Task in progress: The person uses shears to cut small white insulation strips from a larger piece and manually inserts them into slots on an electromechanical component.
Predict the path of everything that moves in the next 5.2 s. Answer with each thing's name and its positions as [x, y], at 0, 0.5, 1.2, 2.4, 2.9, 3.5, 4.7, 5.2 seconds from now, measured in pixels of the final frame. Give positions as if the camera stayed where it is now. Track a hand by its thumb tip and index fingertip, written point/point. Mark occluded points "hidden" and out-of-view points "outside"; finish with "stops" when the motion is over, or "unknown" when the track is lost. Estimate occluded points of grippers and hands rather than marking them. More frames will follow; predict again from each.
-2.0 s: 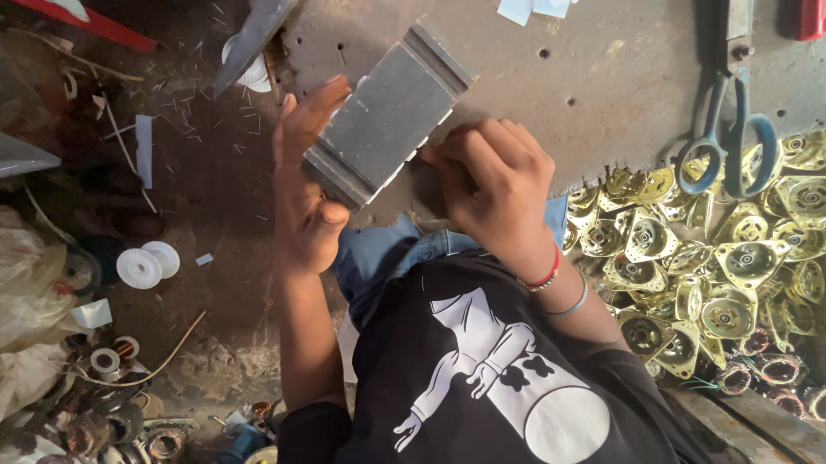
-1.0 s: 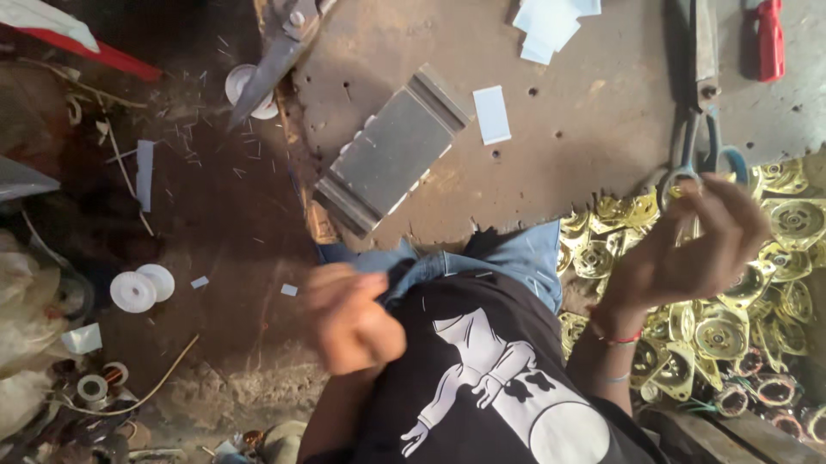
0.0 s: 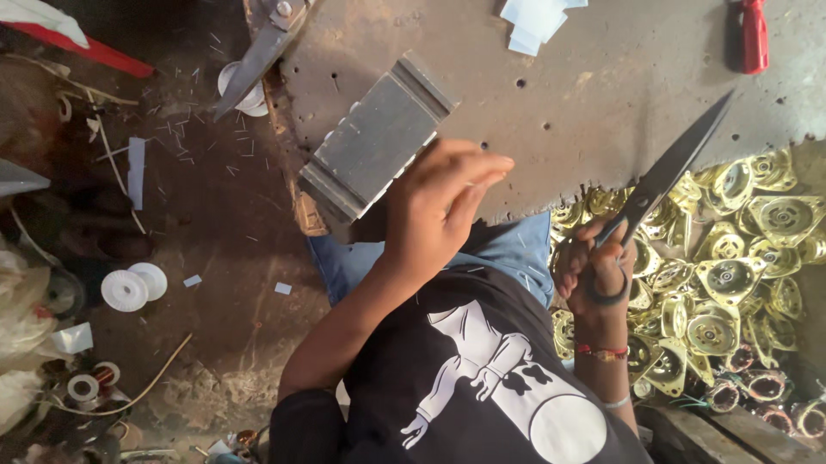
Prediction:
blue-handled shears: [639, 206] [563, 279] [549, 275] [544, 284] [537, 287] [541, 286] [664, 148] [674, 98]
white insulation strip: [493, 151] [504, 155] [523, 174] [528, 176] [518, 181] [514, 180] [492, 176] [501, 231]
left hand: [480, 178]/[499, 161] [489, 153]/[507, 128] [522, 180]/[531, 159] [515, 173]/[527, 157] [503, 182]/[516, 159] [502, 177]/[521, 156] [495, 175]/[507, 157] [510, 247]/[517, 236]
right hand: [618, 256]/[589, 235] [610, 337]/[542, 312] [546, 315]/[528, 305] [556, 316]/[524, 305] [561, 344]/[517, 313] [560, 333]/[522, 310] [623, 217]/[678, 176] [531, 223]/[529, 220]

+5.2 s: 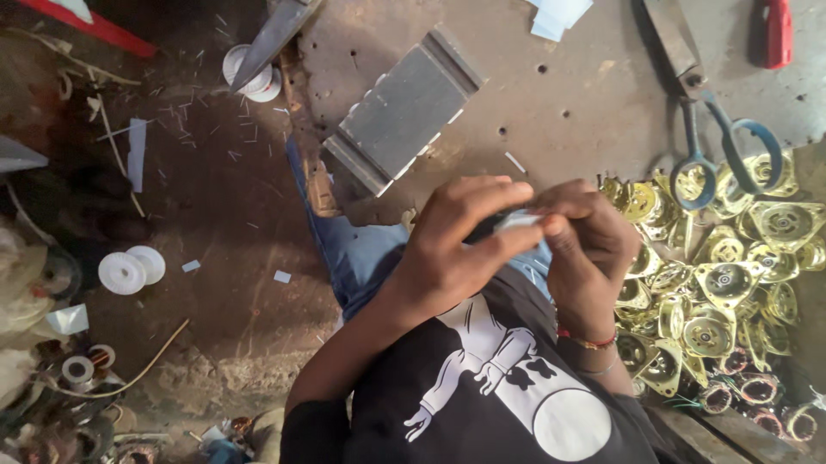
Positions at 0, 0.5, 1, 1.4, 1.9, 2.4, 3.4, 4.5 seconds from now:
blue-handled shears: [696, 94] [696, 94] [696, 94] [696, 94] [696, 94] [696, 94] [696, 94] [673, 167]
white insulation strip: [519, 222] [526, 243] [491, 237] [429, 167] [425, 168] [421, 168] hidden hidden
white insulation strip: hidden hidden hidden hidden hidden hidden [547, 55] [591, 151]
white insulation strip: hidden hidden hidden hidden hidden hidden [520, 54] [520, 79]
left hand: [523, 239]/[533, 228] [513, 273]/[515, 252] [485, 240]/[473, 230] [350, 242]/[320, 192] [346, 201]/[341, 106] [345, 202]/[342, 104] [351, 217]/[272, 172] [562, 156]/[602, 124]
right hand: [545, 215]/[542, 213] [550, 242]/[554, 236] [481, 250]/[490, 221] [437, 177]/[445, 160] [417, 170]/[427, 161] [426, 167]/[464, 164] [544, 122]/[538, 96] [634, 250]/[680, 213]

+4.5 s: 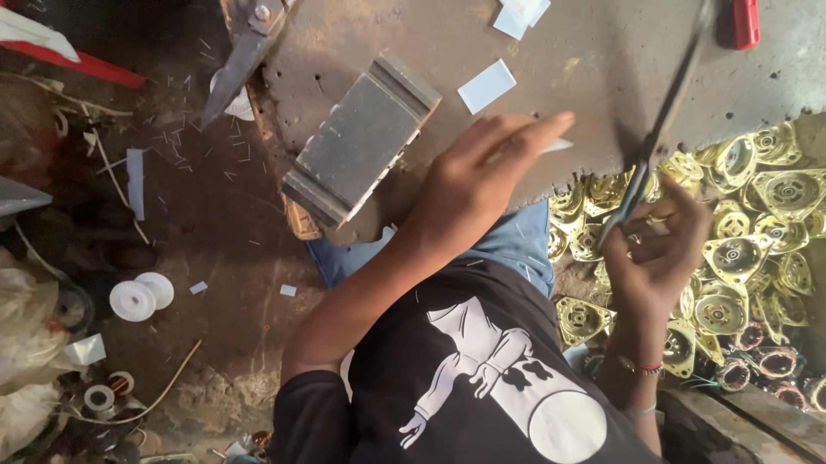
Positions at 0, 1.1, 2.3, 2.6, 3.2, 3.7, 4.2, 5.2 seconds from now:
blue-handled shears: [649, 152] [546, 272] [531, 271] [537, 268] [527, 260] [658, 101] [647, 81] [647, 81]
white insulation strip: [555, 144] [528, 174] [516, 170] [508, 169] [508, 157] [484, 181] [488, 235] [390, 180]
left hand: [530, 151]/[560, 117] [517, 178]/[527, 154] [495, 168]/[509, 149] [491, 169]/[510, 146] [500, 168]/[516, 152] [471, 198]/[473, 199] [492, 258]/[492, 238] [314, 264]/[306, 243]
right hand: [619, 239]/[662, 198] [553, 335]/[522, 303] [547, 326]/[513, 301] [537, 325]/[515, 303] [501, 300]/[515, 293] [666, 175]/[694, 119] [510, 229]/[510, 229] [404, 188]/[412, 174]

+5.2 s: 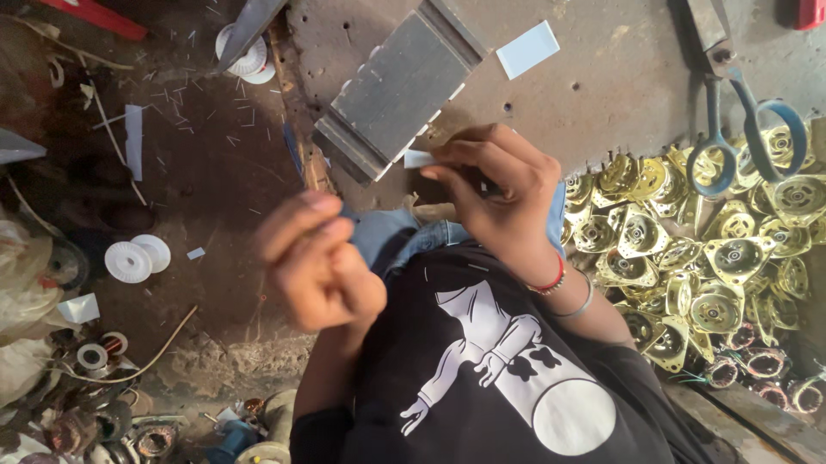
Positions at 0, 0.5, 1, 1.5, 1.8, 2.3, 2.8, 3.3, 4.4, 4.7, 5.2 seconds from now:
blue-handled shears: [724, 70] [724, 70] [724, 70] [724, 70] [724, 70] [724, 70] [713, 83] [692, 179] [565, 259] [565, 262] [571, 262]
white insulation strip: [528, 49] [528, 49] [528, 49] [528, 49] [528, 49] [528, 49] [528, 49] [522, 88] [517, 130] [546, 154] [569, 164]
left hand: [339, 244]/[332, 221] [368, 200]/[324, 121] [379, 197]/[320, 118] [378, 202]/[319, 120] [373, 202]/[319, 122] [409, 169]/[313, 117] [453, 262]/[426, 254] [514, 141]/[512, 122] [511, 137]/[523, 116] [529, 152]/[547, 126] [557, 166]/[572, 145]
right hand: [432, 169]/[443, 154] [425, 163]/[432, 161] [413, 157]/[421, 153] [398, 214]/[424, 166] [404, 182]/[424, 155] [416, 175]/[418, 156] [718, 167]/[726, 149] [637, 230]/[672, 195] [589, 321]/[533, 295] [573, 307]/[534, 291] [572, 312]/[536, 284]

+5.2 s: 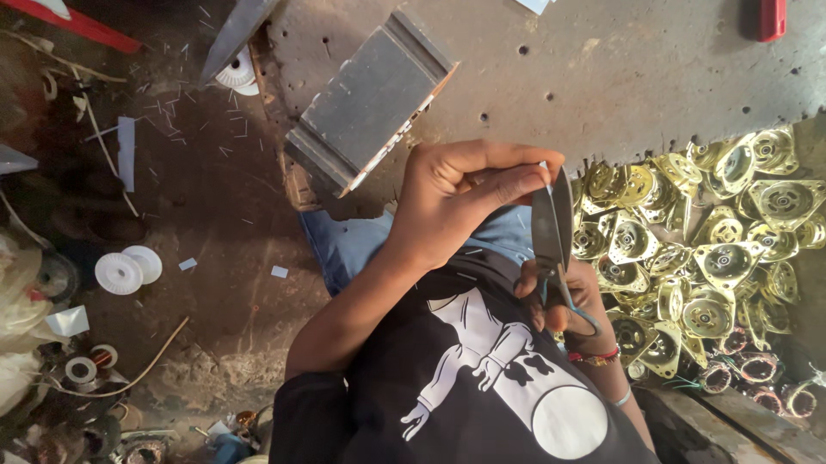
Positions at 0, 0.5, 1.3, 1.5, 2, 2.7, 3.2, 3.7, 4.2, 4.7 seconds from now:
blue-handled shears: [554, 268] [552, 268] [547, 272] [547, 269] [546, 263] [576, 267] [555, 257] [546, 260] [662, 207] [713, 68]
white insulation strip: [545, 173] [531, 154] [527, 155] [537, 164] [540, 175] [539, 155] [529, 165] [537, 167] [515, 142] [518, 220]
left hand: [535, 175]/[549, 155] [520, 157]/[535, 129] [515, 155]/[528, 135] [523, 165]/[537, 142] [526, 178]/[540, 158] [519, 147]/[519, 145] [503, 161]/[535, 138] [527, 171]/[535, 146] [505, 148]/[526, 120] [511, 213]/[510, 221]
right hand: [558, 317]/[524, 291] [566, 319]/[520, 290] [563, 330]/[518, 294] [564, 327]/[519, 294] [537, 322]/[517, 292] [582, 337]/[539, 291] [576, 309]/[527, 290] [552, 313]/[517, 287] [601, 247]/[623, 206] [553, 218]/[553, 204]

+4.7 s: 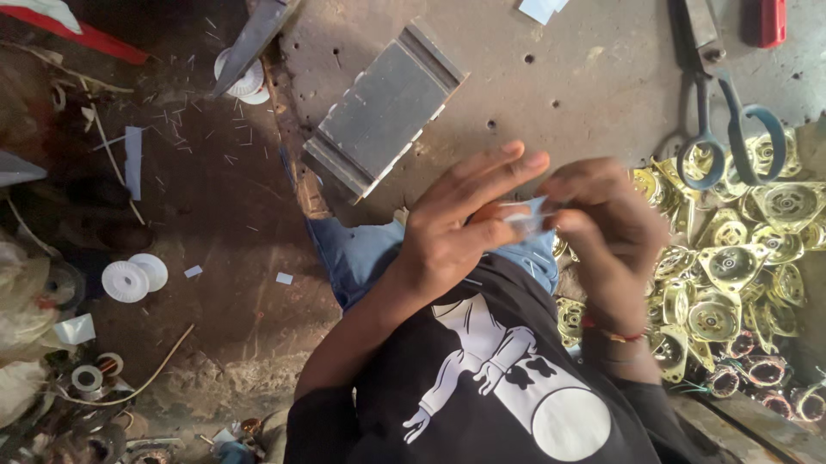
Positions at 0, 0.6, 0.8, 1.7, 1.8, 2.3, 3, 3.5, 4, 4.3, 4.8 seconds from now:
white insulation strip: [527, 217] [519, 218] [507, 230] [508, 238] [505, 238] [460, 143] [447, 143] hidden hidden hidden hidden
white insulation strip: hidden hidden hidden hidden hidden hidden hidden hidden outside [538, 76] [542, 62]
left hand: [519, 211]/[517, 218] [492, 238]/[511, 225] [493, 245]/[494, 226] [509, 265]/[498, 236] [508, 255]/[492, 234] [331, 214]/[320, 225] [377, 74]/[385, 60] [376, 79]/[388, 69] [381, 78]/[389, 62] [258, 211]/[247, 202] [562, 98]/[553, 32]
right hand: [561, 215]/[561, 202] [537, 210]/[538, 208] [523, 221]/[518, 205] [528, 230]/[527, 220] [521, 233]/[526, 225] [479, 148]/[485, 140] [448, 152]/[469, 136] [454, 120]/[477, 121] [570, 61]/[547, 13] [641, 169]/[638, 134] [706, 176]/[721, 163]

